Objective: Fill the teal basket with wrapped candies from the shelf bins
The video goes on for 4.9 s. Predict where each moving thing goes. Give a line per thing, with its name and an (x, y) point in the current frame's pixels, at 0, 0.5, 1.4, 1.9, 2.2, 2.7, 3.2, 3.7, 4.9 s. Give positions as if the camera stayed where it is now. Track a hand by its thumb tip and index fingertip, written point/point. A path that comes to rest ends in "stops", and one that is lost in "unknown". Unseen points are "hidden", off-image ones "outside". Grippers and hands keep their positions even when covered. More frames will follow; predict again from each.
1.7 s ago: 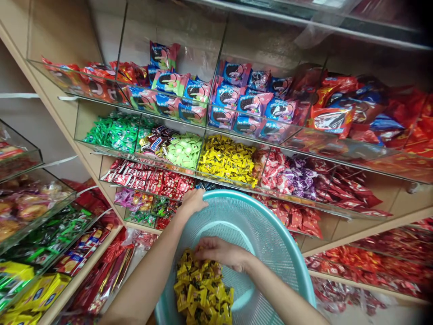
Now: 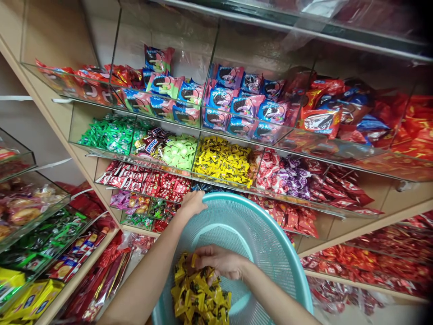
teal plastic basket: (232, 264) (231, 265) (228, 265) (230, 267) (229, 269) (230, 271) (230, 270) (231, 261) (230, 247)
pile of yellow wrapped candies: (200, 291) (199, 289) (195, 292) (195, 295) (195, 296) (195, 301) (195, 297) (196, 286) (196, 270)
right hand: (197, 269)/(191, 266) (202, 266)/(196, 255) (210, 241)/(204, 236) (208, 259)/(202, 243) (203, 274)/(197, 259) (213, 231)/(206, 235) (216, 254)/(206, 238) (203, 281)/(186, 264) (249, 176)/(245, 179)

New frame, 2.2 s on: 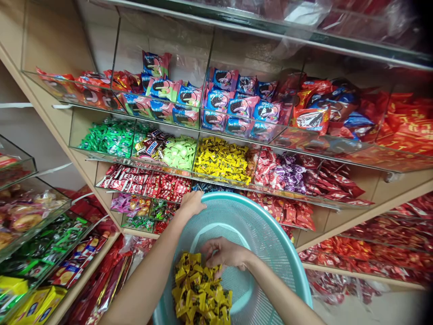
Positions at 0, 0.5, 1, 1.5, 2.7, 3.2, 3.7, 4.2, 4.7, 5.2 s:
teal plastic basket: (232, 264) (233, 266) (233, 265) (233, 256) (232, 243) stops
pile of yellow wrapped candies: (201, 291) (201, 294) (202, 290) (201, 282) (200, 266) (200, 264) stops
right hand: (207, 269)/(201, 255) (215, 227)/(209, 232) (219, 249)/(209, 234) (208, 275)/(191, 260) (247, 174)/(244, 177) (219, 169)/(235, 165) unknown

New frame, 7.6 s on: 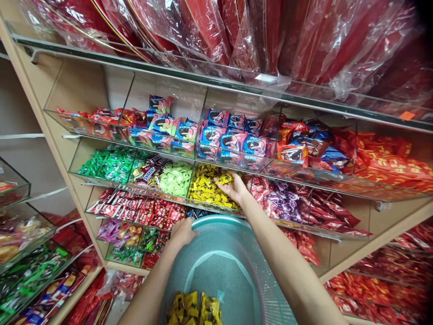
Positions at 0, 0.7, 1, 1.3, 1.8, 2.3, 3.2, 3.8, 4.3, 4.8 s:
teal plastic basket: (228, 277) (228, 281) (232, 296) (236, 306) (236, 312) (235, 312) (234, 312) (233, 312) (231, 309) (230, 306)
pile of yellow wrapped candies: (194, 310) (194, 315) outside outside outside outside outside outside outside outside
handful of yellow wrapped candies: (223, 180) (226, 193) (219, 274) (214, 313) (216, 319) (216, 288) (211, 303) (211, 304) (211, 297) (211, 298)
right hand: (227, 172)/(225, 171) (230, 182)/(220, 187) (212, 262)/(202, 264) (204, 322)/(197, 319) outside/(197, 324) (208, 274)/(201, 278) (201, 302)/(196, 301) (202, 299)/(196, 298) (201, 288)/(196, 287) (202, 290)/(198, 290)

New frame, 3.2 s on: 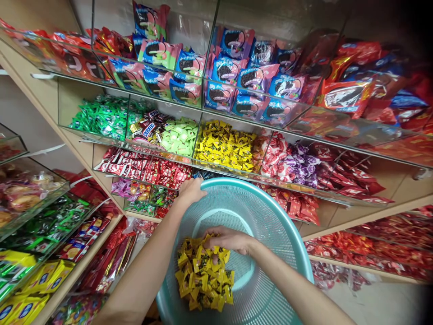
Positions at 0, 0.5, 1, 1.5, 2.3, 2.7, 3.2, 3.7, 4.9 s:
handful of yellow wrapped candies: (215, 248) (215, 249) (215, 245) (215, 245) (216, 247) (217, 248) (217, 243) (216, 237) (215, 245)
right hand: (206, 247)/(201, 246) (207, 245)/(201, 244) (206, 238)/(201, 236) (207, 238)/(202, 238) unknown

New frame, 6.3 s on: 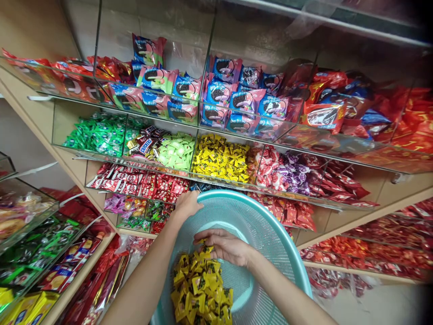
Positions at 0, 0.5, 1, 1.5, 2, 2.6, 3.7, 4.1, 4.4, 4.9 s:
teal plastic basket: (231, 264) (231, 264) (231, 264) (231, 263) (228, 250) (229, 236) stops
pile of yellow wrapped candies: (201, 291) (201, 291) (200, 291) (199, 288) (198, 273) (198, 258) (198, 256) (198, 257) (199, 257) (200, 260)
handful of yellow wrapped candies: (208, 252) (198, 255) (199, 242) (198, 249) hidden hidden hidden hidden hidden hidden
right hand: (206, 243)/(198, 240) (196, 258)/(189, 254) (202, 244)/(196, 246) (198, 253)/(197, 252) (218, 193)/(216, 187) (211, 176)/(224, 161) (208, 176)/(221, 159) (213, 175)/(221, 161) (214, 179)/(221, 161) (216, 179)/(222, 160)

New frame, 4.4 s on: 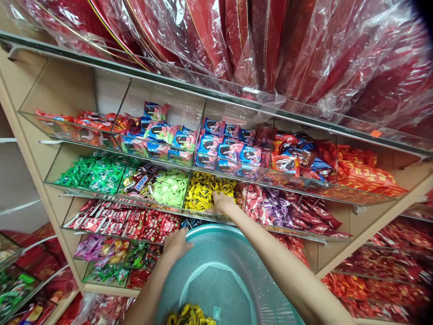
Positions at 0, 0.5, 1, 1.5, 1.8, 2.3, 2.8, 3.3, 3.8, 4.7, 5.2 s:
teal plastic basket: (224, 283) (225, 285) (226, 285) (228, 285) (227, 284) (227, 285) (227, 285) (227, 284) (227, 285) (228, 300) outside
pile of yellow wrapped candies: (190, 316) (191, 320) (191, 320) (192, 321) (192, 320) (191, 320) (191, 321) (192, 320) (192, 320) outside outside
handful of yellow wrapped candies: hidden hidden hidden hidden hidden hidden hidden hidden (219, 193) (227, 201) (210, 309)
right hand: (207, 215)/(213, 196) (209, 215)/(214, 196) (216, 204)/(216, 193) (211, 211)/(215, 203) (216, 214)/(213, 205) (216, 195)/(218, 188) (216, 201)/(220, 180) (218, 202)/(223, 195) (214, 207)/(215, 195) (225, 199)/(223, 198) (204, 315)/(205, 314)

